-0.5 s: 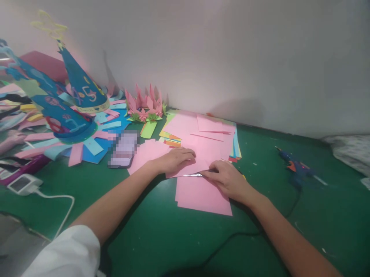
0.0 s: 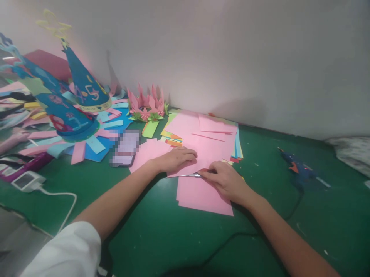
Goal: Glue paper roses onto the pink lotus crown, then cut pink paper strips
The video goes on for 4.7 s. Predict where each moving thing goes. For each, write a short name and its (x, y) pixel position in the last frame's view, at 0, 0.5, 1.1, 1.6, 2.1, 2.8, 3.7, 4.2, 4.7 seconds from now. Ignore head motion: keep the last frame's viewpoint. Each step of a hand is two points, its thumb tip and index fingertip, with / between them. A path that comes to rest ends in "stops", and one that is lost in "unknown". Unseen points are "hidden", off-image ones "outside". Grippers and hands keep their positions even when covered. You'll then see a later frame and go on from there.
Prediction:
yellow utility knife: (210, 175) (205, 175) (211, 174) (198, 176) (199, 181) (231, 157) stops
small pink paper piece: (197, 165) (196, 164) (197, 164) (196, 163) (197, 164) (200, 163) (199, 160) (202, 153) (208, 143)
small pink paper piece: hidden hidden hidden hidden hidden hidden hidden (182, 175) (165, 158)
left hand: (194, 163)/(197, 164) (194, 162)/(198, 164) (193, 162)/(198, 164) (193, 162)/(198, 164) (192, 164)/(196, 164) (191, 173)/(201, 156) (191, 174)/(197, 146) (194, 172)/(196, 145) (168, 149)/(172, 148)
right hand: (208, 176)/(198, 173) (204, 177)/(194, 174) (206, 176)/(198, 173) (196, 179)/(186, 174) (202, 184)/(189, 179) (214, 165)/(208, 156) (208, 157)/(208, 142) (208, 158)/(212, 149) (222, 148)/(224, 139)

